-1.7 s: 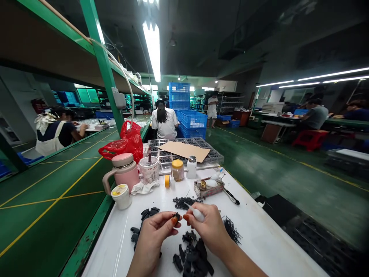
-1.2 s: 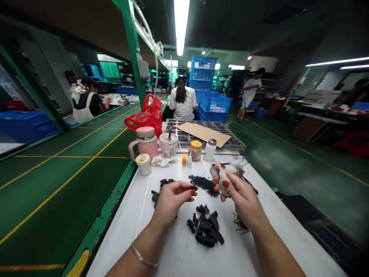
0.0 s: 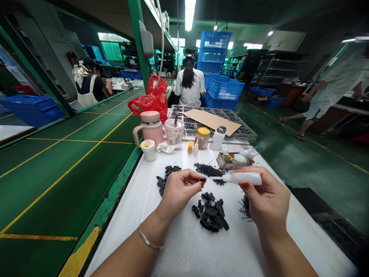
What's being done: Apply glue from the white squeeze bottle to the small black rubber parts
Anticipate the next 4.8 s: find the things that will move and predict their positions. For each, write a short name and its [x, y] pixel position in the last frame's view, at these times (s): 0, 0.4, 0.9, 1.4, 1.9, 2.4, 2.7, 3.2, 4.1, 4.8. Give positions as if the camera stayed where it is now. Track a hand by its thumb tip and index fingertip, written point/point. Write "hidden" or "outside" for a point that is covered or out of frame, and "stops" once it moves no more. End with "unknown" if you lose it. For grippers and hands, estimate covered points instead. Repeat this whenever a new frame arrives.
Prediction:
white squeeze glue bottle: [243, 178] [248, 178] [241, 170] [224, 185] [228, 187] [252, 178] [246, 177] [241, 179] [240, 188] [233, 194]
small black rubber part: [202, 180] [202, 179] [204, 178] [206, 180] [211, 180] [231, 178] [229, 179] [223, 176] [219, 183] [214, 189]
left hand: [206, 184]/[205, 180] [206, 183]/[205, 180] [205, 181]/[205, 178] [207, 182]/[203, 180] [211, 184]/[209, 181] [195, 159]/[196, 158] [193, 164]/[196, 166] [194, 165]/[196, 167] [207, 176]/[204, 174] [206, 178]/[205, 181]
right hand: [239, 177]/[238, 175] [244, 176]/[243, 174] [230, 175]/[240, 166] [210, 182]/[210, 187] [213, 182]/[213, 192] [234, 171]/[233, 181] [232, 171]/[230, 181] [227, 174]/[227, 184] [223, 182]/[225, 193] [218, 189]/[221, 199]

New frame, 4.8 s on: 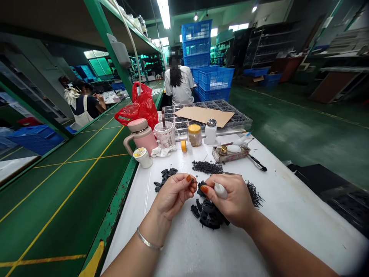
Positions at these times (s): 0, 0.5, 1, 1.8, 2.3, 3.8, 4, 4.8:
white squeeze glue bottle: [220, 190] [217, 191] [216, 190] [215, 194] [215, 202] [218, 178] [218, 178] [233, 165]
small black rubber part: [201, 189] [200, 189] [199, 190] [198, 192] [198, 194] [199, 177] [200, 178] [203, 185]
left hand: [193, 178]/[195, 181] [195, 178]/[196, 184] [195, 178]/[196, 186] [195, 183]/[194, 189] [195, 187]/[193, 191] [195, 179]/[198, 172] [196, 180]/[199, 173] [203, 189]/[203, 182]
right hand: [204, 188]/[209, 198] [203, 188]/[206, 196] [202, 188]/[207, 196] [202, 193]/[205, 198] [205, 197]/[204, 200] [202, 177]/[207, 187] [201, 178]/[207, 187] [216, 164]/[220, 173]

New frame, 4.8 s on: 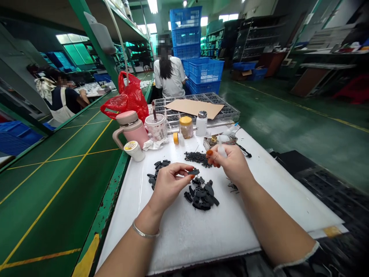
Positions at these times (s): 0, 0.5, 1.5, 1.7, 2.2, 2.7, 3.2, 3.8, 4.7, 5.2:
white squeeze glue bottle: [221, 151] [229, 164] [219, 157] [211, 162] [207, 171] [201, 177] [204, 168] [213, 151] [216, 156] [216, 157]
small black rubber part: hidden hidden [170, 163] [179, 163] [186, 167] [187, 167] [189, 167] [186, 164] [188, 169] [187, 169]
left hand: [195, 175]/[194, 169] [181, 168]/[180, 165] [169, 166]/[169, 163] [181, 166]/[179, 161] [188, 170]/[186, 165] [190, 171]/[189, 166] [189, 171]/[187, 167] [187, 170]/[185, 164] [188, 173]/[182, 157] [188, 173]/[183, 158]
right hand: [206, 151]/[210, 160] [230, 173]/[230, 172] [210, 161]/[209, 163] [200, 165]/[196, 165] [196, 172]/[191, 170] [199, 176]/[191, 175] [192, 170]/[194, 168] [210, 149]/[204, 139] [210, 157]/[211, 157] [210, 158]/[211, 158]

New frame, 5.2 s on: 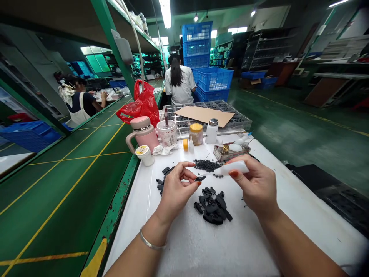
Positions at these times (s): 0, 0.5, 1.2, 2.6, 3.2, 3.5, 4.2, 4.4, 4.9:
white squeeze glue bottle: [233, 168] [233, 169] [233, 169] [236, 157] [215, 181] [219, 173] [232, 170] [249, 162] [239, 166]
small black rubber part: [200, 178] [200, 179] [200, 179] [202, 178] [204, 185] [204, 178] [214, 175] [230, 165] [221, 169]
left hand: [201, 182]/[195, 166] [201, 182]/[195, 166] [201, 182]/[196, 167] [201, 181]/[193, 164] [205, 185]/[198, 166] [200, 174]/[198, 170] [198, 175]/[197, 172] [193, 169]/[192, 167] [198, 175]/[201, 179]
right hand: [227, 169]/[227, 168] [227, 170]/[228, 169] [227, 170]/[227, 169] [228, 164]/[236, 154] [203, 180]/[205, 185] [204, 173]/[207, 177] [214, 171]/[220, 179] [232, 159]/[236, 169] [223, 163]/[227, 174]

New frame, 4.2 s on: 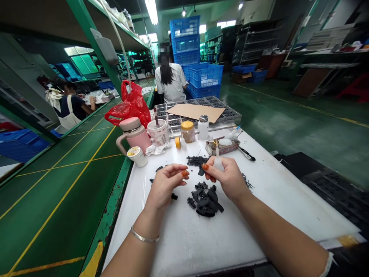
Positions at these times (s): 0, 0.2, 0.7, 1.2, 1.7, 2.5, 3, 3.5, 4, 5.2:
white squeeze glue bottle: [218, 164] [234, 155] [225, 159] [217, 165] [213, 171] [211, 173] [211, 173] [210, 174] [209, 174] [236, 171]
small black rubber part: [202, 170] [216, 159] [208, 164] [202, 170] [197, 178] [196, 179] [196, 179] [197, 181] [197, 183] hidden
left hand: [188, 172]/[187, 169] [182, 166]/[182, 165] [190, 171]/[194, 175] [190, 167]/[189, 168] [191, 171]/[189, 168] [191, 171]/[191, 169] [191, 172]/[190, 170] [193, 176]/[191, 174] [192, 179]/[190, 177] [173, 177]/[172, 177]
right hand: [202, 167]/[208, 174] [217, 154]/[222, 163] [210, 158]/[214, 169] [202, 164]/[208, 173] [198, 171]/[205, 181] [197, 173]/[204, 183] [197, 174]/[205, 183] [196, 177]/[204, 184] [196, 179]/[203, 185] [241, 183]/[238, 180]

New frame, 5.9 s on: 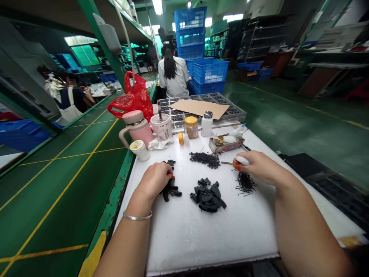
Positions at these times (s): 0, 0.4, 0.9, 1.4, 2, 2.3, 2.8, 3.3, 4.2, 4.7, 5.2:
white squeeze glue bottle: [242, 161] [241, 164] [240, 157] [225, 170] [222, 183] [217, 187] [221, 177] [220, 165] [219, 168] [217, 167] [227, 157]
small black rubber part: hidden hidden [177, 180] [192, 172] [200, 175] [199, 174] [199, 173] [200, 168] [199, 170] [200, 170] [193, 163]
left hand: [170, 176]/[173, 178] [172, 183]/[172, 182] [176, 185]/[181, 182] [194, 172]/[192, 166] [201, 175]/[200, 168] [200, 174]/[199, 170] [202, 171]/[197, 158] [203, 169]/[193, 158] [201, 172]/[190, 153] [202, 171]/[195, 156] [196, 166]/[194, 164]
right hand: [240, 168]/[236, 169] [239, 172]/[240, 173] [228, 163]/[226, 162] [206, 171]/[210, 175] [207, 176]/[208, 178] [209, 175]/[207, 181] [210, 173]/[208, 177] [202, 167]/[205, 171] [203, 172]/[203, 173] [201, 170]/[204, 176] [221, 151]/[217, 141]

